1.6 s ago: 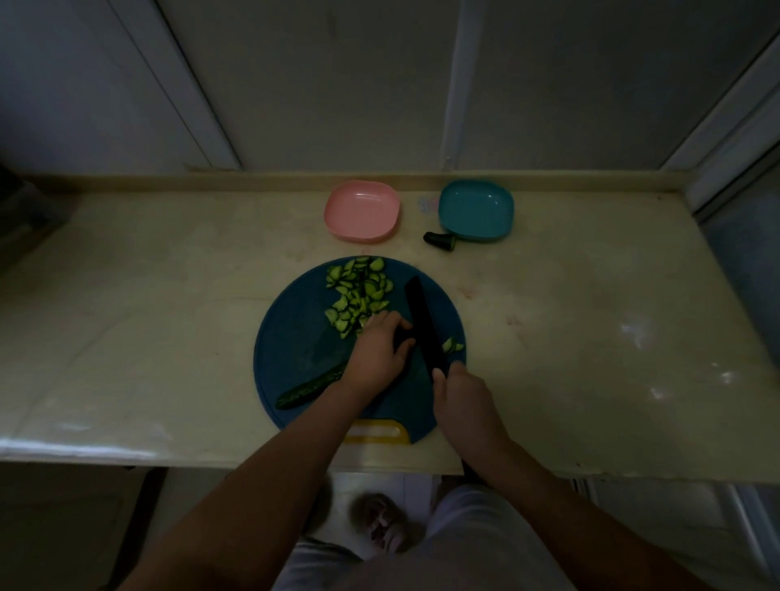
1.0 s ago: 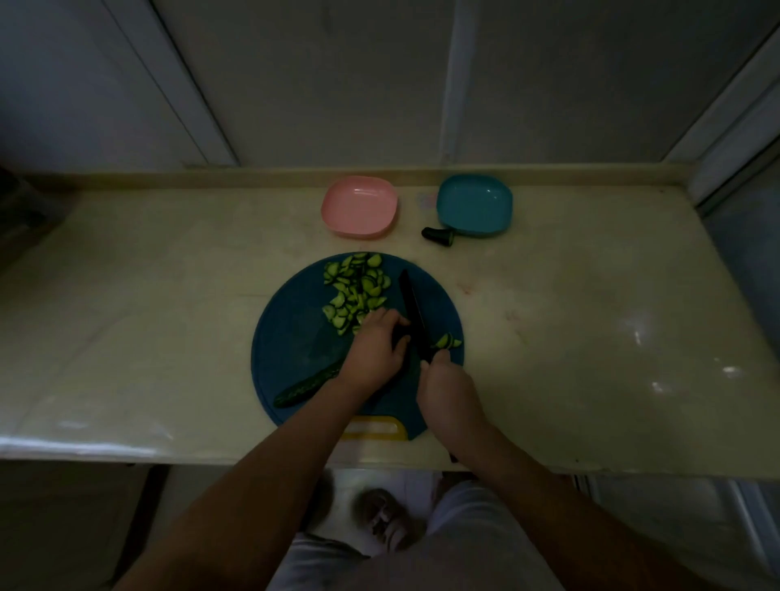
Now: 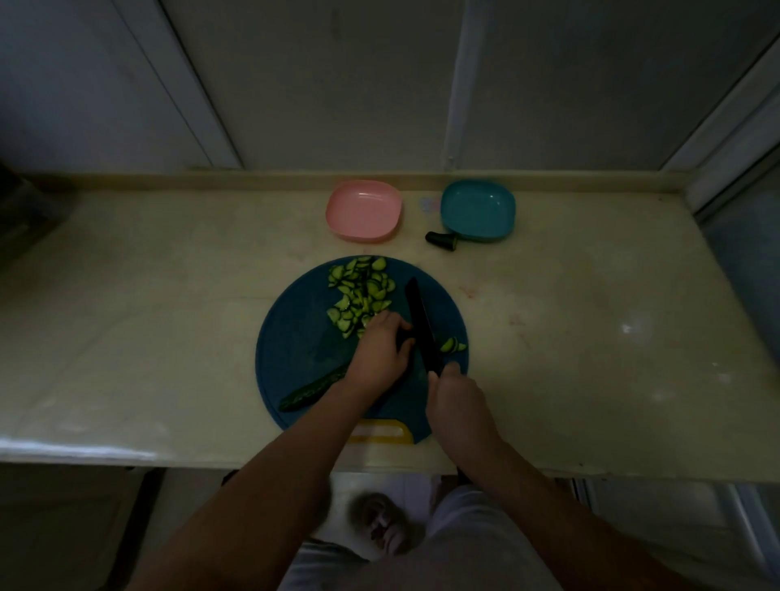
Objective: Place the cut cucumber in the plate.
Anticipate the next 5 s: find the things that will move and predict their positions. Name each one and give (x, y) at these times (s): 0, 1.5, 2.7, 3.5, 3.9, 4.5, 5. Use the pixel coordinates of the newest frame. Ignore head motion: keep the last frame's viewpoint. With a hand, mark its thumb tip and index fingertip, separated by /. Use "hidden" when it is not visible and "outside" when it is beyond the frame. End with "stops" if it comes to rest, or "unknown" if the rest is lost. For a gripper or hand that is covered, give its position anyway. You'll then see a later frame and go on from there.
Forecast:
left hand: (408, 338)/(404, 330) (402, 339)/(403, 327) (398, 343)/(401, 332) (396, 341)/(399, 329) (395, 341)/(397, 330) stops

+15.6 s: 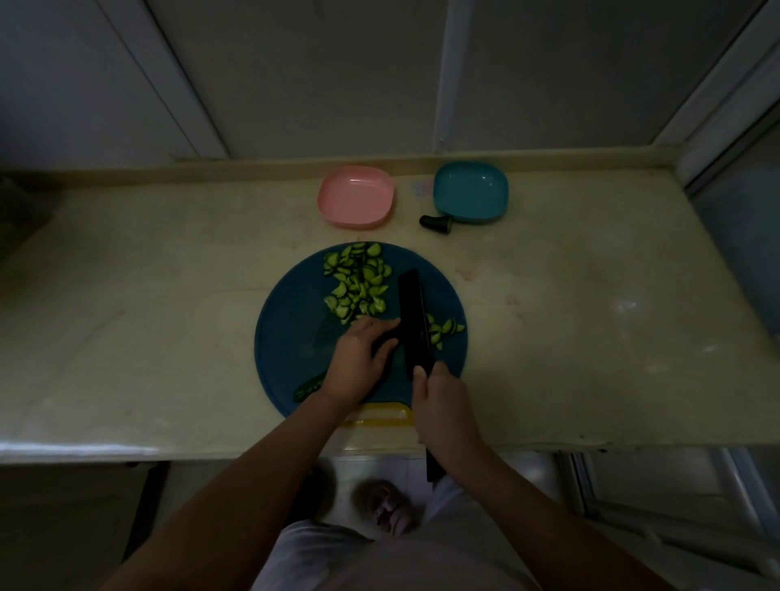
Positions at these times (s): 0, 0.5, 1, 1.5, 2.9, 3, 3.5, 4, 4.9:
right hand: (418, 363)/(422, 382) (414, 364)/(417, 379) (415, 365)/(415, 383) (413, 365)/(416, 387) (413, 368)/(416, 388) (413, 368)/(414, 386) (404, 367)/(405, 382) (411, 365)/(413, 383) (415, 368)/(419, 386)

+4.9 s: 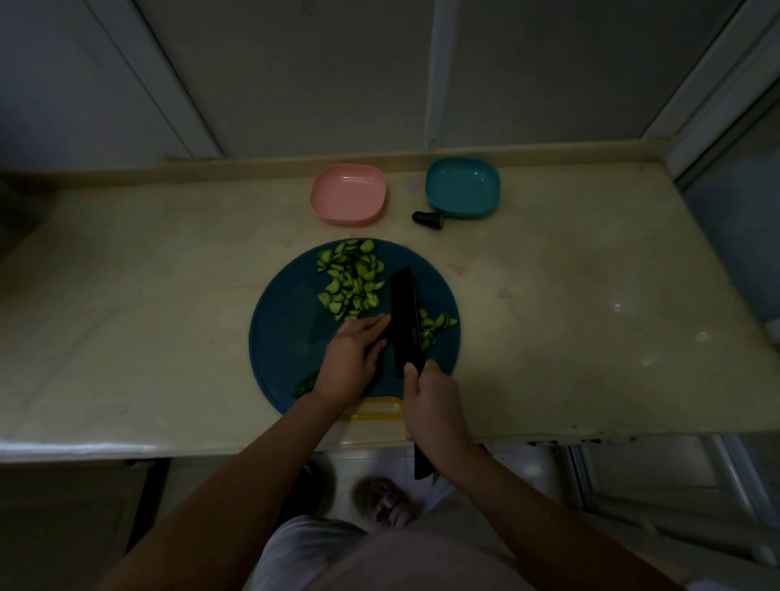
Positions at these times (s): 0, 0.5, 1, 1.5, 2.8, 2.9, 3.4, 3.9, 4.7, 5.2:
black kitchen knife: (408, 341) (406, 345) (396, 340) (402, 337) (434, 280) (449, 276) (482, 259) (490, 258) (484, 284) (472, 307)
small pile of cucumber slices: (434, 327) (434, 327) (434, 327) (434, 327) (434, 327) (434, 327) (423, 324) (398, 285) (390, 301) (393, 314)
left hand: (380, 340)/(386, 315) (379, 342)/(388, 318) (379, 343)/(388, 319) (369, 350)/(381, 322) (368, 307)/(345, 253) (355, 292)/(337, 254) (446, 374)/(469, 334) (398, 317)/(409, 299) (398, 330)/(397, 321) (358, 360)/(349, 337)
right hand: (407, 361)/(411, 379) (405, 366)/(408, 383) (393, 358)/(396, 371) (404, 354)/(409, 371) (449, 291)/(468, 272) (461, 289)/(482, 277) (488, 282)/(510, 285) (495, 280)/(516, 287) (493, 306)/(513, 312) (491, 305)/(516, 325)

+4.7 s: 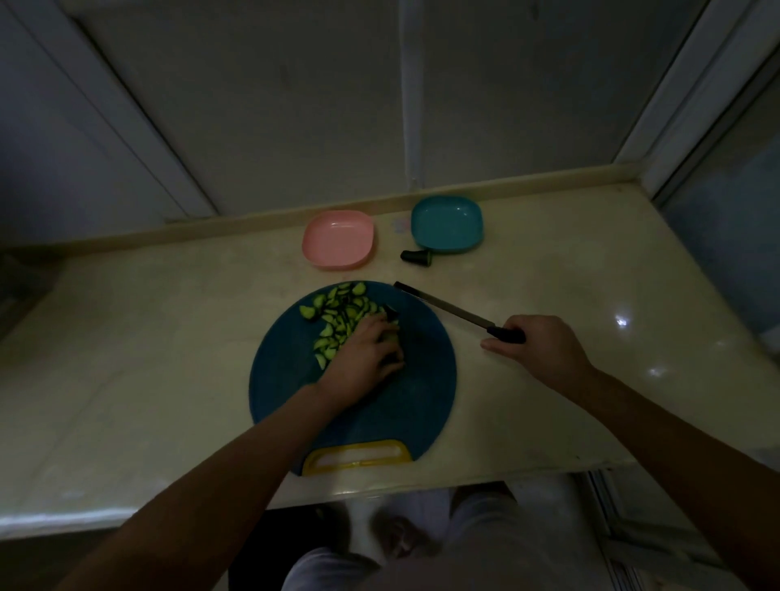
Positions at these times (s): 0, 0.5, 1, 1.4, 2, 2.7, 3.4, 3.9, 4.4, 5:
black kitchen knife: (473, 319) (463, 343) (420, 342) (380, 375) (370, 392) (441, 367) (433, 351) (443, 342) (441, 363) (446, 364)
long cucumber half: hidden (331, 405) (297, 392) (266, 377) (288, 382) (353, 393) (356, 395) (361, 393) (368, 390) (369, 390)
large pile of cucumber slices: (340, 317) (340, 317) (340, 317) (338, 336) (326, 347) (322, 336) stops
left hand: (394, 370)/(393, 361) (356, 403)/(346, 381) (320, 374)/(308, 360) (283, 363)/(269, 354) (308, 367)/(294, 356) (359, 383)/(347, 368) (404, 367)/(367, 312) (402, 383)/(394, 358) (408, 374)/(411, 352) (409, 369)/(406, 361)
right hand: (483, 341)/(504, 345) (481, 341)/(507, 358) (424, 359)/(432, 371) (367, 402)/(382, 401) (364, 408)/(377, 424) (446, 375)/(455, 398) (439, 358)/(451, 374) (457, 358)/(467, 371) (451, 377)/(466, 392) (459, 380)/(474, 394)

